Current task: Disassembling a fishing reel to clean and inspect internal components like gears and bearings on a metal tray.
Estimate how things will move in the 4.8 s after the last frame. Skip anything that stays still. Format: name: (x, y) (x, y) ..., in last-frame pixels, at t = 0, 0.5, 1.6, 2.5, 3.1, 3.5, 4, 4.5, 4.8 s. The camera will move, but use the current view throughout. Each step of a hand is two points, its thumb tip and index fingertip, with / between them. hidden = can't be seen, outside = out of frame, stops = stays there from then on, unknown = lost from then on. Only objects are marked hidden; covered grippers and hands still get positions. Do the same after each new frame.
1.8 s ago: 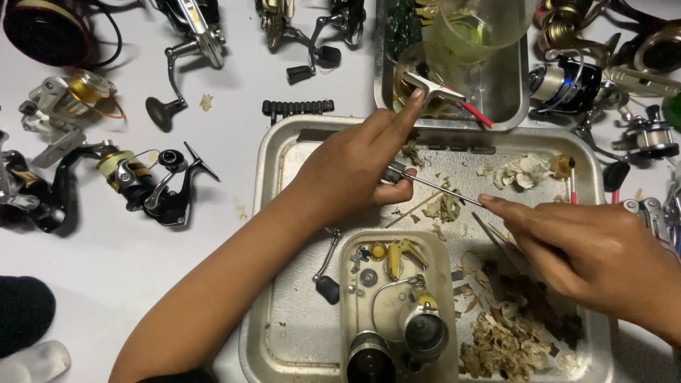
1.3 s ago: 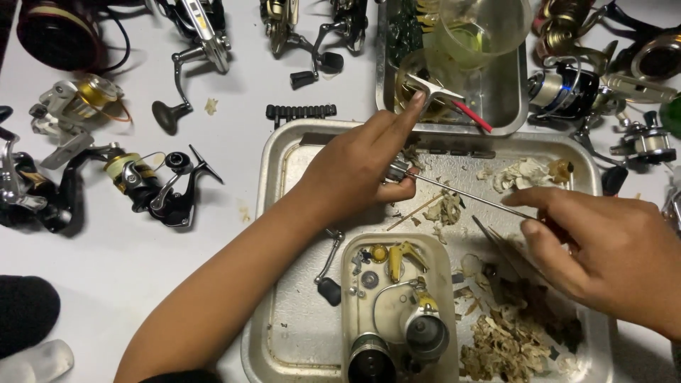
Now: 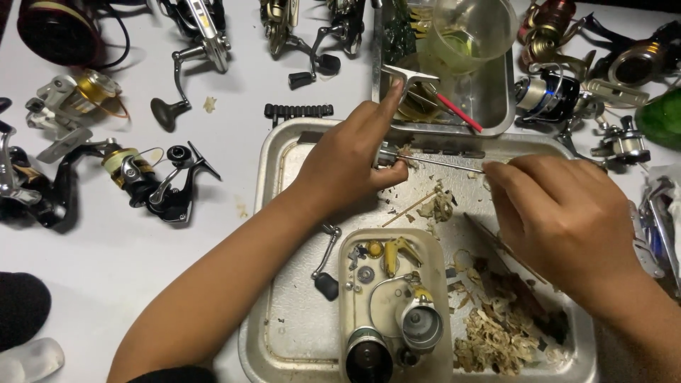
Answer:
silver fishing reel body: (385, 149) (386, 149) (364, 149) (337, 160) stops
long screwdriver with clear and red handle: (479, 170) (465, 169) (422, 164) (465, 154) (465, 156) (458, 151) (457, 134) (384, 150) (382, 151)
left hand: (406, 169)/(400, 82) (408, 167)/(398, 81) (378, 160)/(370, 81) (357, 174)/(333, 101) (348, 171)/(328, 100) (350, 165)/(324, 98) (348, 171)/(325, 99) (354, 173)/(325, 99) (355, 175)/(325, 98)
right hand: (492, 172)/(493, 171) (473, 170)/(472, 160) (430, 163)/(427, 160) (355, 165)/(360, 165) (355, 166)/(361, 158) (355, 161)/(348, 152) (353, 164)/(356, 160) (355, 161)/(349, 155) (357, 165)/(355, 157)

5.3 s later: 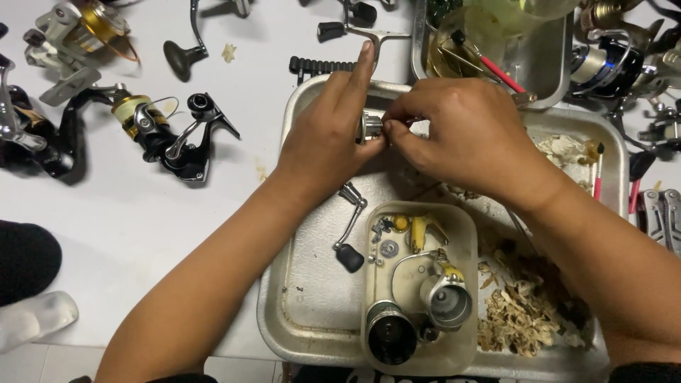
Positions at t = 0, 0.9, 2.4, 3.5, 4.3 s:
silver fishing reel body: (368, 120) (357, 111) (388, 54) (405, 84) (426, 128)
long screwdriver with clear and red handle: (516, 101) (528, 106) (596, 44) (532, 145) (510, 170)
left hand: (382, 139)/(369, 50) (383, 115)/(350, 35) (430, 81)/outside (434, 104)/(427, 18) (441, 151)/(461, 66)
right hand: (396, 128)/(395, 121) (417, 125)/(427, 124) (571, 111)/(570, 43) (557, 173)/(549, 142) (542, 205)/(515, 168)

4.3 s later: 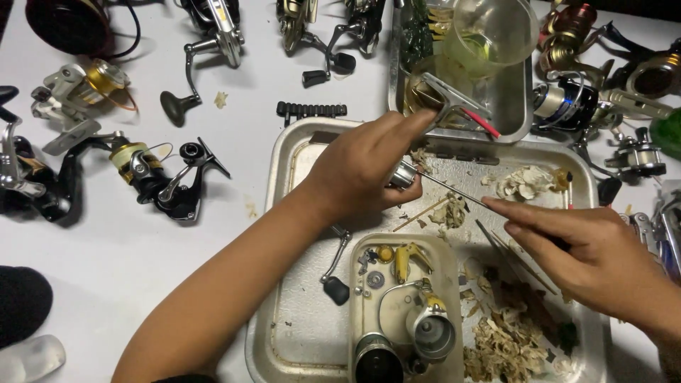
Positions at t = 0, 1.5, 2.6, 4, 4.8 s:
silver fishing reel body: (403, 168) (387, 141) (387, 144) (391, 140) (390, 139)
long screwdriver with clear and red handle: (484, 204) (475, 161) (448, 155) (536, 158) (540, 168)
left hand: (420, 188)/(428, 115) (402, 148)/(404, 85) (399, 150)/(406, 87) (400, 151)/(405, 85) (404, 147)/(403, 81)
right hand: (516, 237)/(489, 202) (487, 168)/(488, 161) (461, 160)/(462, 152) (415, 149)/(411, 136) (427, 150)/(423, 140)

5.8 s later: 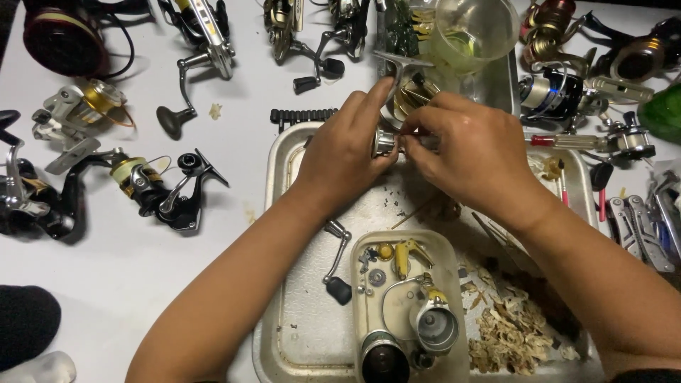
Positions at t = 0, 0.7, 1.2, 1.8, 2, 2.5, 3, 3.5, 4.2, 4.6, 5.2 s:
silver fishing reel body: (383, 136) (365, 118) (364, 116) (371, 127) (372, 128) (376, 134) (386, 144) (375, 133) (368, 124) (372, 126) (373, 126)
long screwdriver with clear and red handle: (530, 140) (500, 164) (467, 116) (445, 154) (434, 154) (431, 160) (470, 176) (425, 160) (445, 146) (445, 147) (439, 148)
left hand: (397, 150)/(389, 79) (385, 124)/(363, 61) (406, 137)/(362, 62) (400, 139)/(374, 69) (398, 140)/(375, 70) (396, 152)/(382, 75) (399, 165)/(395, 83) (388, 142)/(379, 75) (386, 143)/(365, 65) (391, 149)/(372, 68) (390, 149)/(374, 70)
right hand: (406, 140)/(408, 129) (399, 169)/(390, 158) (506, 155)/(472, 119) (480, 170)/(449, 152) (464, 168)/(438, 152) (457, 176)/(433, 153) (457, 183)/(430, 172) (459, 182)/(425, 155) (457, 152)/(456, 147) (456, 149)/(460, 150) (446, 150)/(451, 147)

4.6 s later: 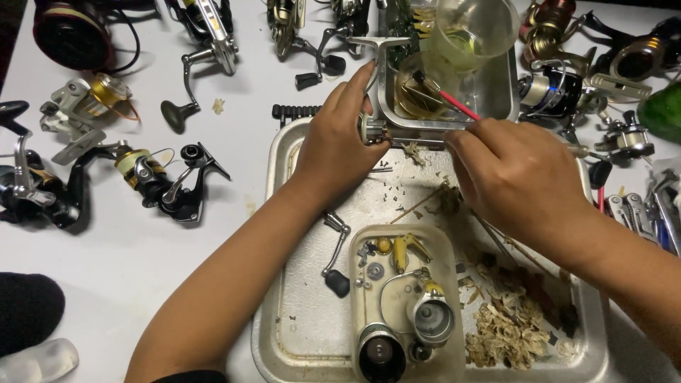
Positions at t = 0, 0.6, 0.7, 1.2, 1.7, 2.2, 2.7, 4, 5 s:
long screwdriver with clear and red handle: (442, 141) (436, 143) (435, 142) (425, 140) (421, 141) (415, 137) (532, 137) (495, 146) (538, 197)
left hand: (389, 144)/(371, 64) (389, 144)/(373, 66) (389, 144)/(372, 65) (389, 146)/(374, 66) (391, 145)/(375, 65) (392, 145)/(373, 64) (391, 143)/(373, 64) (385, 127)/(360, 54) (384, 123)/(364, 61)
right hand: (452, 144)/(457, 144) (443, 145)/(448, 142) (442, 142)/(449, 141) (432, 143)/(435, 135) (428, 144)/(429, 134) (425, 138)/(426, 135) (421, 139)/(422, 131) (393, 164)/(388, 152) (527, 161)/(539, 124)

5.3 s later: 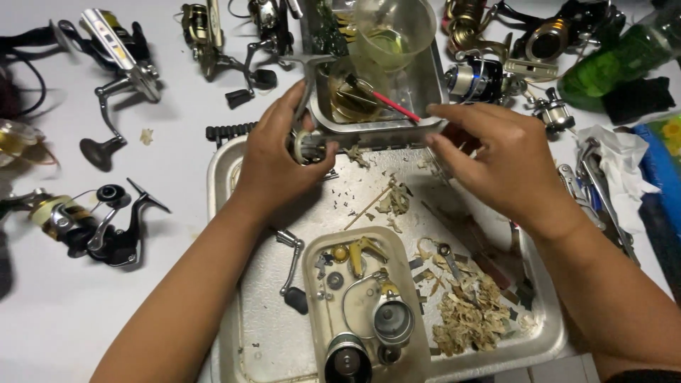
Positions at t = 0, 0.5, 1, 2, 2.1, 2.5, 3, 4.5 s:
silver fishing reel body: (305, 134) (313, 143) (314, 146) (309, 140) (308, 140) (289, 125) (248, 172) (247, 167)
small round metal bearing retainer: hidden (328, 154) (329, 159) (426, 140) (426, 141) (427, 136) (420, 138) (404, 142)
left hand: (335, 148)/(302, 82) (346, 174)/(321, 91) (350, 174)/(328, 94) (342, 164)/(325, 90) (342, 163)/(324, 91) (336, 151)/(303, 79) (276, 188)/(242, 143) (303, 163)/(277, 105)
right hand: (425, 144)/(429, 111) (329, 174)/(318, 145) (340, 174)/(336, 147) (443, 145)/(415, 124) (443, 146)/(414, 127) (443, 142)/(419, 123) (434, 146)/(414, 124) (418, 147)/(396, 126)

